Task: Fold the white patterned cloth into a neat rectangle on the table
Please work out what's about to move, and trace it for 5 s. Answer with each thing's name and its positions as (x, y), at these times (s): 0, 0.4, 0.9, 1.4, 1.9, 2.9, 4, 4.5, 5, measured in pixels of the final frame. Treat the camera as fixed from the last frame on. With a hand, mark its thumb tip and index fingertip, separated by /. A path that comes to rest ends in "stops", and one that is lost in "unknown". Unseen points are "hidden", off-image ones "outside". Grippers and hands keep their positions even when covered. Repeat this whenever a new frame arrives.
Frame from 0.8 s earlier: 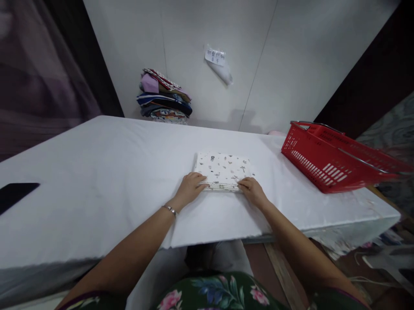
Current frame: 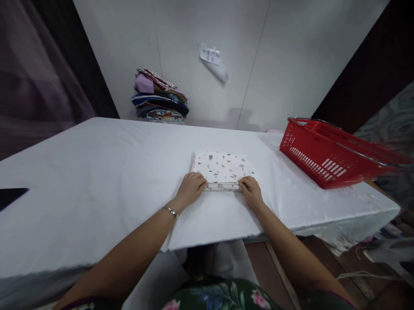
left hand: (206, 183)/(207, 186) (206, 183)/(206, 185) (206, 185)/(207, 186) (207, 183)/(206, 186) (206, 185)/(207, 185) (204, 186)/(204, 187) (207, 183)/(202, 188) (205, 182)/(200, 188) (202, 180)/(198, 187)
right hand: (240, 183)/(238, 185) (239, 184)/(236, 184) (239, 187)/(236, 185) (241, 184)/(237, 184) (239, 189)/(237, 182) (250, 188)/(246, 185) (207, 162)/(210, 154) (204, 165)/(204, 158) (235, 161)/(237, 156)

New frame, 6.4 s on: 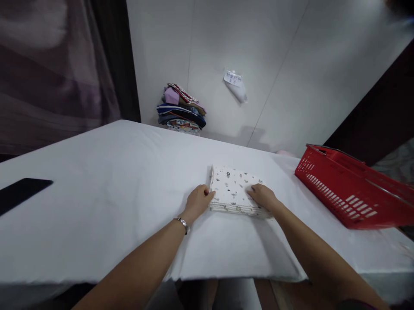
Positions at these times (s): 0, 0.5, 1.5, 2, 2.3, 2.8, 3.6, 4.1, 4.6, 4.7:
left hand: (213, 192)/(207, 197) (210, 192)/(210, 196) (209, 194)/(210, 195) (213, 193)/(210, 197) (211, 193)/(210, 195) (217, 190)/(207, 188) (211, 195)/(205, 183) (225, 182)/(219, 173) stops
right hand: (249, 192)/(251, 194) (211, 181)/(216, 188) (214, 188)/(210, 189) (242, 209)/(237, 205) (275, 204)/(272, 204) (267, 199)/(268, 205) (270, 207)/(275, 199) (245, 189)/(247, 180) (258, 182)/(259, 177) (260, 183)/(264, 179)

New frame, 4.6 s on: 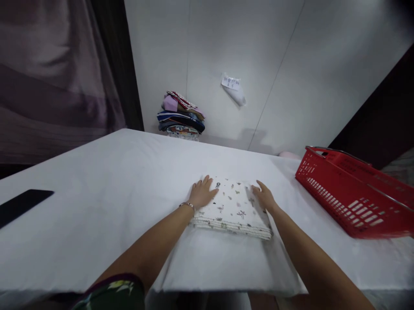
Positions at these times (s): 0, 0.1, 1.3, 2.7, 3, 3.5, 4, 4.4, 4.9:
white patterned cloth: (231, 203) (231, 203) (219, 191) (220, 193) stops
right hand: (252, 188)/(255, 183) (256, 189)/(260, 185) (241, 181)/(246, 180) (227, 208)/(223, 205) (203, 210)/(200, 209) (193, 210)/(190, 210) (190, 214)/(188, 213) (190, 215)/(188, 213) (192, 211)/(188, 212)

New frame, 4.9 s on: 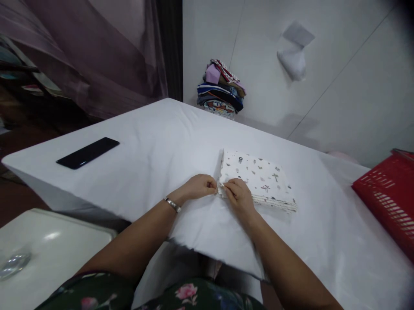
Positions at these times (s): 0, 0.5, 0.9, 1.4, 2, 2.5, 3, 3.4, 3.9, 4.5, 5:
right hand: (225, 187)/(221, 187) (221, 192)/(220, 188) (222, 190)/(220, 188) (222, 191)/(221, 188) (223, 189)/(223, 189) (224, 187)/(222, 189) (224, 190)/(222, 188) (224, 189)/(222, 189) (223, 193)/(218, 189) (236, 196)/(228, 193) (297, 197)/(293, 200)

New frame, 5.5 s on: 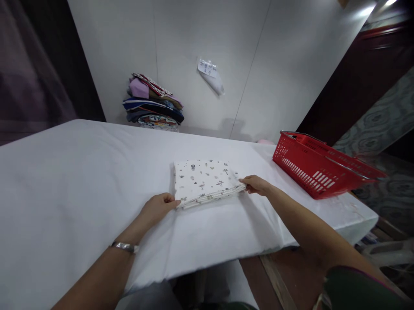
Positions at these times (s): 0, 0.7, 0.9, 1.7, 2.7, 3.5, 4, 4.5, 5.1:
left hand: (179, 201)/(173, 207) (179, 201)/(173, 206) (179, 203)/(174, 208) (182, 200)/(179, 194) (209, 179)/(201, 170) (206, 174)/(197, 165) (201, 175)/(193, 167) (202, 171)/(194, 164) (201, 167)/(194, 161)
right hand: (238, 182)/(242, 186) (237, 186)/(239, 188) (239, 186)/(243, 189) (241, 190)/(245, 190) (233, 176)/(232, 170) (221, 184)/(222, 176) (215, 174)/(217, 166) unknown

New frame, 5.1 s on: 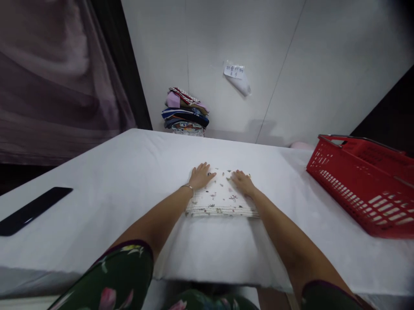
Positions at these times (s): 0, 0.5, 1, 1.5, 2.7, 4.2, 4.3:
white patterned cloth: (221, 190) (223, 191) (228, 185) stops
right hand: (233, 178)/(235, 172) (249, 186)/(252, 182) (252, 184)/(257, 180) (250, 192)/(252, 185) (240, 199)/(238, 204) (237, 206)/(235, 206) (237, 206)/(235, 206)

